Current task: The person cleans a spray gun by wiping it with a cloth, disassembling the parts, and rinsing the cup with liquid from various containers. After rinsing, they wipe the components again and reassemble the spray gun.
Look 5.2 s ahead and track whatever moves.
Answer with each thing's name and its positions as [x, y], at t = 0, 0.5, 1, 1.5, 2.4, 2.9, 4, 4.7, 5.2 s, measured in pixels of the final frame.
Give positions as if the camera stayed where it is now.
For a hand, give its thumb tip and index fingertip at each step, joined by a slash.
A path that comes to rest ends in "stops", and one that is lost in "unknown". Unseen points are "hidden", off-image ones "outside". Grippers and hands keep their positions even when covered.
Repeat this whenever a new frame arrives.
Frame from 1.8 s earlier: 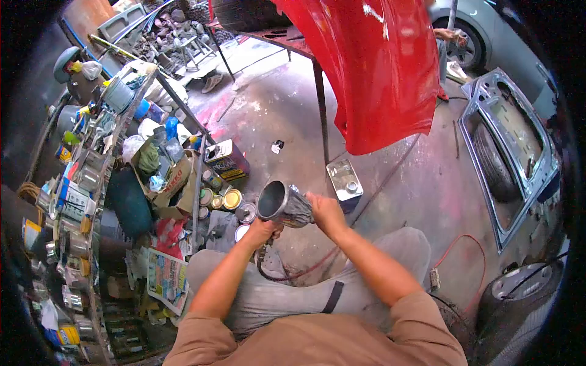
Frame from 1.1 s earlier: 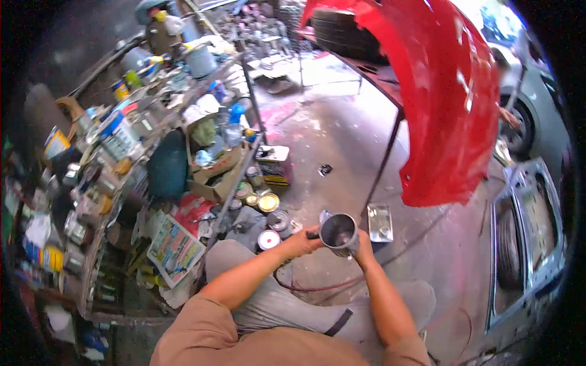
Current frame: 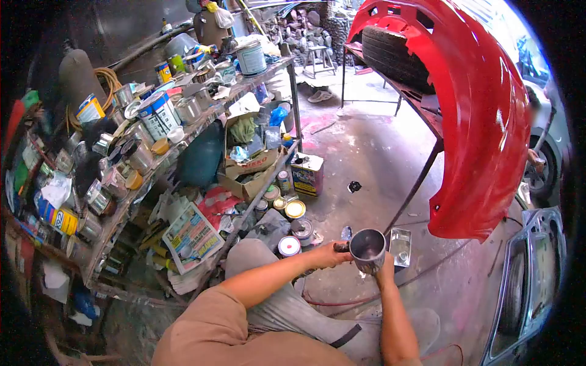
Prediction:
metal spray gun with paint cup: [365, 252] [366, 250] [356, 257] [355, 248] [340, 227] [334, 222] [321, 229] [329, 227] [328, 239]
grey cleaning cloth: hidden hidden hidden hidden [386, 243] [380, 239] [381, 251] [378, 246] [365, 259]
left hand: [354, 257]/[352, 258] [355, 257]/[350, 258] [349, 262]/[349, 256] [345, 252]/[342, 257] [335, 226]/[340, 224] [329, 225]/[333, 227] [319, 220]/[326, 218] [331, 226]/[342, 236] [326, 234]/[331, 231]
right hand: [370, 250]/[372, 251] [370, 249]/[366, 252] [376, 241]/[360, 247] [376, 244]/[373, 251] [400, 234]/[386, 238] [377, 243]/[378, 241] [386, 242]/[387, 242] [376, 242]/[376, 231] [372, 241]/[368, 242]

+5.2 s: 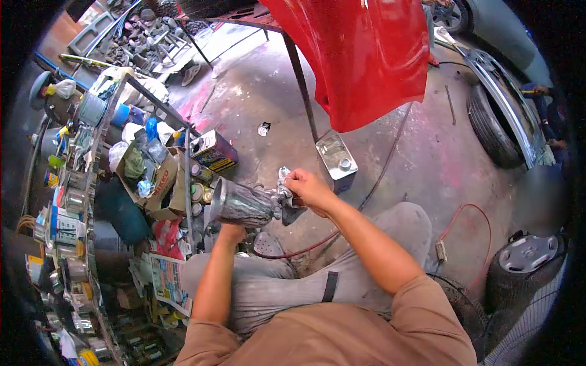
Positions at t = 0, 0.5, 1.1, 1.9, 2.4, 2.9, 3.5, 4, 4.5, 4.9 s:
metal spray gun with paint cup: [249, 206] [270, 213] [276, 211] [264, 205] [248, 205] [233, 195] [232, 198] [228, 206] [281, 229] [268, 209]
grey cleaning cloth: [291, 203] [302, 206] [295, 188] [291, 181] [290, 186] [281, 183] [279, 185] [289, 185] [298, 206] [288, 189]
left hand: [243, 204]/[247, 196] [263, 218]/[263, 204] [269, 215]/[270, 208] [254, 209]/[254, 199] [248, 198]/[256, 192] [231, 200]/[250, 210] [235, 198]/[254, 204] [235, 201]/[248, 202] [278, 226]/[278, 205] [272, 221]/[272, 214]
right hand: [285, 182]/[283, 185] [292, 184]/[289, 199] [293, 184]/[296, 195] [290, 183]/[292, 185] [287, 181]/[282, 184] [285, 185]/[280, 177] [282, 187]/[274, 184] [292, 183]/[289, 186] [284, 191]/[284, 193] [291, 181]/[286, 183]

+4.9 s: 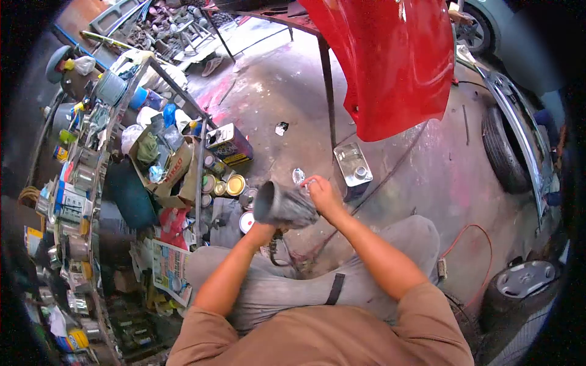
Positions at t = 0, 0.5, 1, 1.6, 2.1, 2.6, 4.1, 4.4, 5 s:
metal spray gun with paint cup: [284, 209] [266, 193] [280, 208] [290, 204] [271, 207] [271, 208] [278, 210] [284, 196] [298, 192]
grey cleaning cloth: [307, 191] [318, 176] [317, 204] [322, 216] [319, 210] [321, 210] [325, 211] [327, 204] [317, 183]
left hand: [286, 221]/[287, 214] [268, 202]/[268, 206] [269, 212]/[272, 202] [279, 208]/[283, 211] [263, 207]/[267, 201] [263, 212]/[265, 203] [268, 213]/[270, 202] [276, 205]/[272, 194] [285, 207]/[278, 189]
right hand: [310, 183]/[305, 185] [324, 171]/[321, 169] [303, 185]/[305, 198] [308, 187]/[310, 197] [307, 178]/[302, 189] [305, 181]/[300, 193] [304, 190]/[303, 198] [315, 190]/[315, 181] [313, 189]/[315, 177]

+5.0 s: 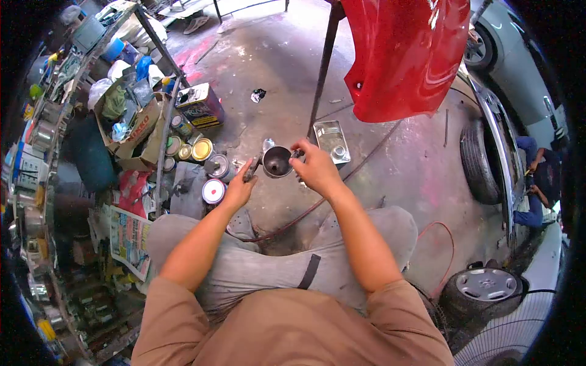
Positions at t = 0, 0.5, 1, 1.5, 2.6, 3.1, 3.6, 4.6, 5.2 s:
metal spray gun with paint cup: [272, 164] [274, 166] [274, 174] [281, 183] hidden [310, 201] stops
grey cleaning cloth: [299, 156] hidden hidden hidden hidden [300, 177] [291, 165] [290, 162] [277, 183]
left hand: [257, 178]/[251, 158] [258, 182]/[253, 162] [258, 182]/[256, 164] [284, 190]/[294, 175] [294, 192]/[292, 176] [278, 163]/[283, 165] [270, 165]/[266, 161] [235, 142]/[252, 139] [230, 152]/[256, 139]
right hand: [294, 162]/[298, 150] [287, 170]/[291, 166] [290, 172]/[294, 163] [305, 173]/[308, 171] [294, 181]/[296, 175] [304, 154]/[300, 150] [311, 156]/[309, 152] [286, 171]/[290, 163] [276, 176]/[273, 167]

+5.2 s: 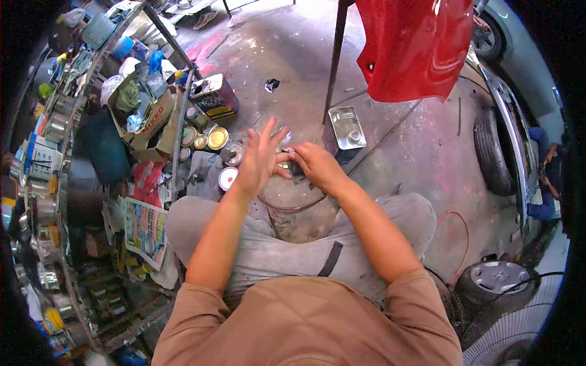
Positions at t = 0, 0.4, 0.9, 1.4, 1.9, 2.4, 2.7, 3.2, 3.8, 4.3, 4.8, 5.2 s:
grey cleaning cloth: [294, 164] [312, 147] [300, 153] [295, 146] [313, 149] [313, 146] [314, 150] [306, 156] [311, 156] [314, 155] [304, 145] [291, 146]
left hand: [248, 129]/[273, 120] [266, 140]/[277, 118] [265, 137]/[282, 119] [278, 144]/[281, 124] [306, 166]/[292, 133] [291, 155]/[285, 129] [302, 163]/[294, 132] [312, 174]/[304, 145] [292, 157]/[289, 133] [273, 142]/[280, 123] [243, 130]/[275, 129] [261, 132]/[298, 141]
right hand: [293, 156]/[290, 148] [316, 128]/[315, 136] [301, 140]/[301, 138] [298, 136]/[292, 125] [317, 127]/[309, 129] [320, 124]/[312, 125] [317, 130]/[309, 135] [308, 139]/[306, 143] [319, 130]/[315, 134] [318, 131]/[313, 135] [308, 128]/[306, 126] [295, 148]/[291, 135]

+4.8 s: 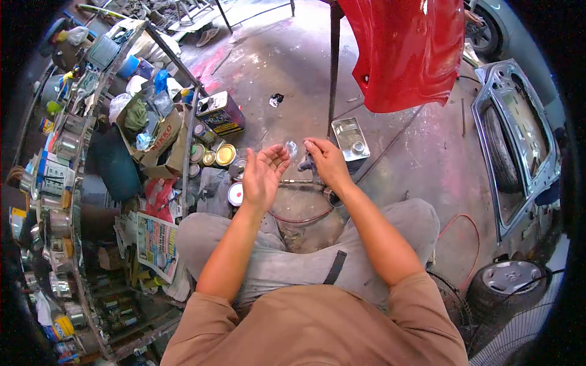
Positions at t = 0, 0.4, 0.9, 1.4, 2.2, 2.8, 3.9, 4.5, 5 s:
grey cleaning cloth: [307, 160] [294, 161] [310, 168] [305, 169] [302, 161] [272, 147] [187, 254] hidden hidden
left hand: [246, 148]/[277, 146] [264, 150]/[300, 156] [299, 177]/[291, 156] [303, 193]/[306, 165] [304, 174]/[295, 156] [272, 154]/[270, 154] [180, 252]/[181, 251] [201, 248]/[196, 247] [208, 217]/[197, 208]
right hand: [309, 144]/[308, 141] [298, 164]/[293, 150] [312, 152]/[311, 150] [303, 162]/[304, 161] [309, 145]/[301, 150] [310, 140]/[318, 129] [356, 172]/[357, 157] [351, 178]/[352, 164] [396, 161]/[388, 149]

